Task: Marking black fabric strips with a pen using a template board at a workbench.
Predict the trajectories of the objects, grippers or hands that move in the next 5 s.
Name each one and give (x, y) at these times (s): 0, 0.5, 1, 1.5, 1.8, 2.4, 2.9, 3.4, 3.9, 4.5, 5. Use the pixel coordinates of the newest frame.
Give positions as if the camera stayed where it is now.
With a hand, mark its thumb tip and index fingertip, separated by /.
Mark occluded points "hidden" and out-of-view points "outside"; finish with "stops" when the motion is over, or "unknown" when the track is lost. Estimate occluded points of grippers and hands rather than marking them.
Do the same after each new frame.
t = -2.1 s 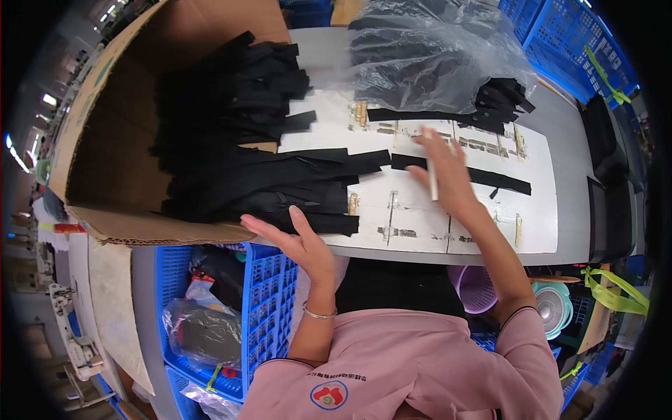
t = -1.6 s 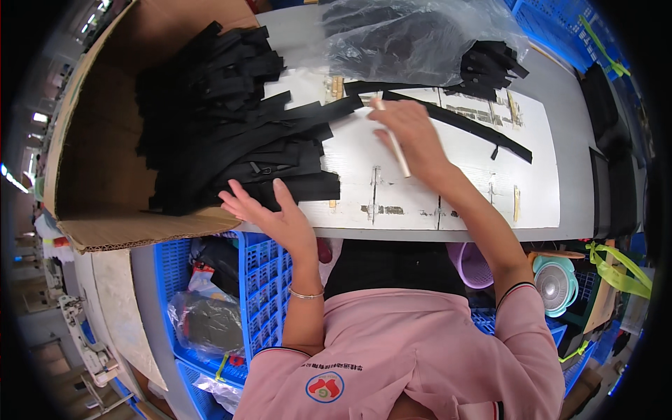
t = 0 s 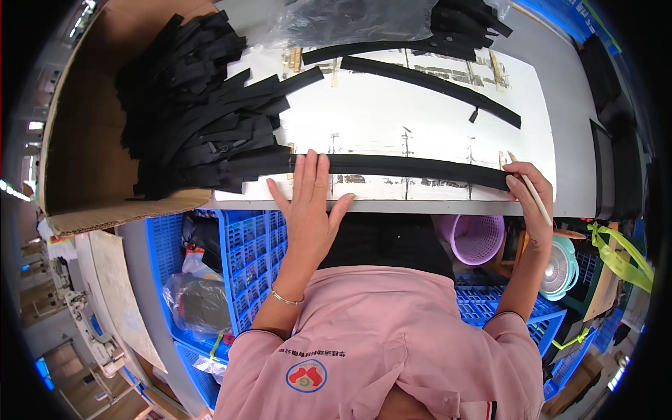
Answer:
white marking pen: (531, 189) (534, 193) (508, 192) (497, 205) (446, 173) (378, 153) (378, 157) (396, 163) (447, 159) (443, 159) (439, 163)
black zipper strip: (404, 166) (412, 166) (416, 167) (404, 165) (390, 164) (389, 165) (391, 165) (389, 166) (395, 164) stops
left hand: (352, 198)/(326, 157) (346, 197)/(323, 158) (334, 195)/(313, 159) (343, 196)/(320, 159) (352, 197)/(327, 158) (359, 198)/(325, 158) (358, 197)/(325, 158) (355, 197)/(324, 159) (353, 197)/(321, 159) (398, 176)/(399, 163) (395, 174)/(397, 165)
right hand: (511, 180)/(506, 172) (513, 181)/(512, 168) (497, 174)/(506, 165) (495, 186)/(496, 170) (413, 157)/(403, 144) (344, 151)/(345, 153) (346, 157)/(345, 164) (365, 160)/(361, 168) (417, 147)/(414, 156) (415, 148)/(413, 155) (410, 159)/(411, 168)

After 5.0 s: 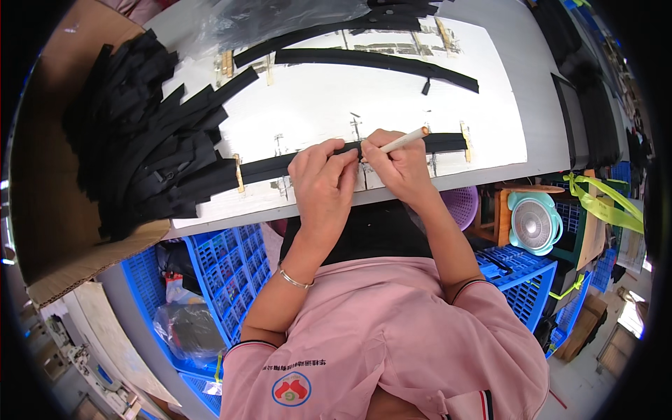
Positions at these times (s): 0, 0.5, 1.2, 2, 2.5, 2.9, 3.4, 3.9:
white marking pen: (397, 144) (475, 134) (464, 140) (486, 146) (485, 139) (480, 137) (422, 181) (452, 184)
black zipper strip: (355, 153) (355, 152) (349, 154) (363, 133) (349, 96) stops
black zipper strip: hidden hidden hidden hidden hidden (174, 181) (324, 169) (354, 156)
left hand: (352, 164)/(352, 154) (346, 165)/(348, 155) (415, 151)/(417, 142) (394, 161)/(387, 130) (289, 157)/(282, 136) (238, 158)/(240, 145) (397, 147)/(407, 120) (313, 194)/(296, 165)
right hand: (365, 146)/(367, 155) (446, 126)/(437, 132) (436, 131)/(434, 135) (464, 133)/(456, 141) (458, 127)/(452, 133) (453, 125)/(447, 131) (412, 162)/(414, 141) (446, 161)/(451, 143)

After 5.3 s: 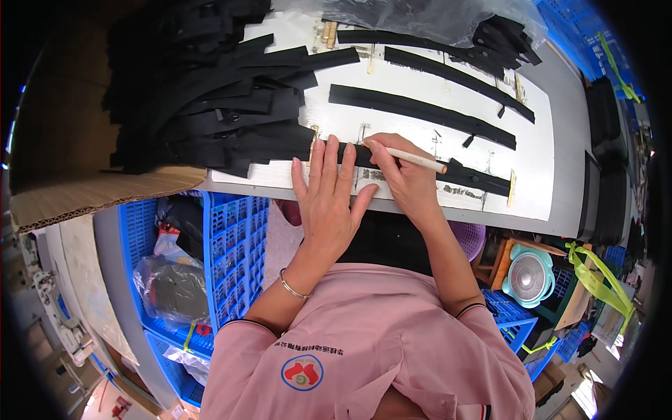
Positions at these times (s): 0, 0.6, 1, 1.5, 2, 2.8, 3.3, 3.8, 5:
white marking pen: (405, 156) (401, 162) (471, 173) (466, 170) (463, 171) (515, 184) (510, 180) (508, 178) (515, 184)
black zipper strip: hidden (414, 166) (413, 166) (419, 168) (418, 166) (416, 168) (410, 162) (418, 160) (418, 105)
right hand: (374, 145)/(368, 142) (369, 161)/(366, 168) (448, 155)/(437, 158) (442, 154)/(434, 158) (439, 162)/(434, 170) (499, 168)/(485, 174) (493, 168)/(481, 174) (492, 171)/(480, 178) (501, 169)/(489, 173)

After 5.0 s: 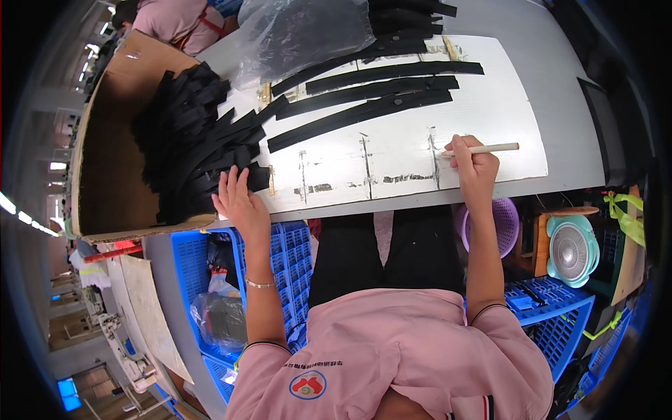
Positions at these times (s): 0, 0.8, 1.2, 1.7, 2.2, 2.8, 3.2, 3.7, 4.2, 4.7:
white marking pen: (480, 149) (419, 199) (476, 202) (466, 196) (349, 162) (345, 166) (353, 168) (413, 156) (414, 158) (432, 164)
black zipper strip: hidden (329, 174) (377, 170) (363, 170) (367, 170) (366, 170) (368, 170) (364, 170) (367, 170) (371, 170)
left hand: (254, 186)/(250, 174) (396, 174)/(397, 157) (355, 199)/(344, 171) (331, 205)/(306, 177) (334, 203)/(310, 177) (333, 202)/(308, 176) (332, 203)/(308, 177) (339, 202)/(315, 174) (371, 193)/(365, 173) (364, 193)/(363, 173)
right hand: (456, 139)/(448, 149) (414, 182)/(416, 159) (466, 185)/(473, 160) (449, 168)/(449, 146) (321, 163)/(321, 165) (319, 173)/(320, 177) (327, 174)/(327, 181) (384, 150)/(382, 156) (383, 154)/(381, 163) (397, 163)/(396, 174)

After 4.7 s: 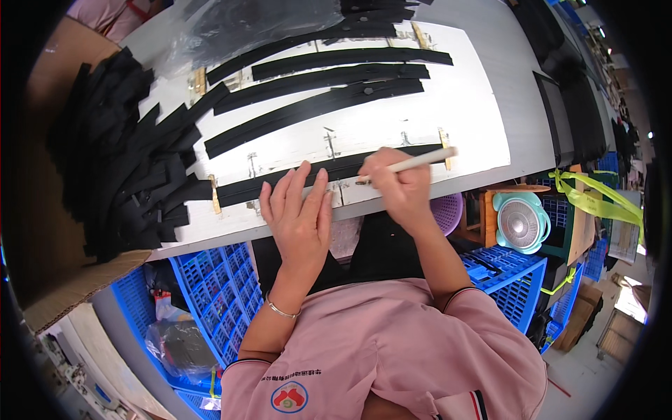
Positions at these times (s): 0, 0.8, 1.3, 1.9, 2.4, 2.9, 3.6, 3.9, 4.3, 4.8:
white marking pen: (410, 163) (446, 148) (442, 150) (465, 152) (459, 143) (459, 141) (432, 198) (446, 193) (451, 189) (324, 160)
black zipper strip: (331, 170) (324, 172) (327, 171) (328, 127) (325, 120) stops
black zipper strip: hidden hidden hidden hidden hidden (156, 216) (320, 170) (335, 169) (331, 165) (327, 167)
left hand: (326, 197)/(323, 175) (398, 168)/(399, 158) (397, 167)/(399, 159) (369, 158)/(363, 126) (211, 201)/(208, 176) (227, 177)/(228, 162) (356, 178)/(360, 154) (302, 209)/(277, 180) (277, 208)/(255, 181) (283, 205)/(258, 181)
right hand: (369, 163)/(366, 175) (420, 138)/(409, 146) (415, 147)/(410, 154) (444, 142)/(431, 153) (437, 134)/(426, 145) (439, 131)/(426, 138) (419, 175)/(423, 153) (434, 172)/(438, 150) (438, 171)/(442, 150) (285, 167)/(280, 163)

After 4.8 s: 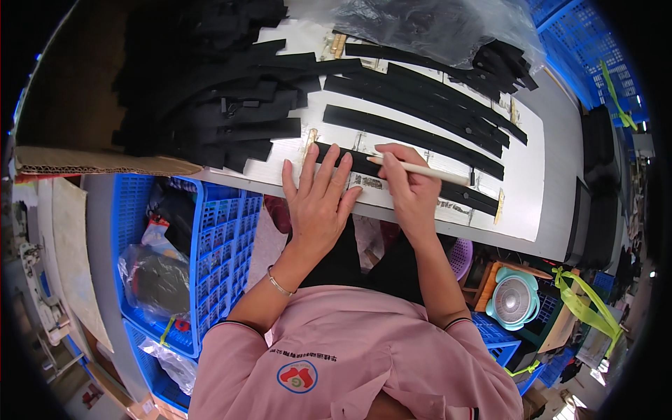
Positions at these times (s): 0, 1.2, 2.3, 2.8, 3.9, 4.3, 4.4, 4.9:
white marking pen: (419, 169) (401, 171) (457, 188) (454, 190) (492, 199) (490, 201) (488, 200) (506, 210)
black zipper strip: (412, 176) (409, 178) (409, 178) (410, 179) (408, 178) (409, 178) (407, 178) (420, 110)
left hand: (355, 190)/(346, 158) (353, 190)/(345, 161) (408, 206)/(410, 179) (403, 204)/(408, 179) (457, 200)/(461, 191) (455, 199)/(460, 190) (454, 200)/(461, 185) (467, 139)/(472, 108)
right hand: (386, 158)/(378, 153) (367, 167)/(361, 172) (435, 171)/(427, 172) (429, 180)/(422, 185) (478, 185)/(470, 187) (475, 190)/(467, 196) (472, 194)/(466, 197) (493, 195)/(481, 199)

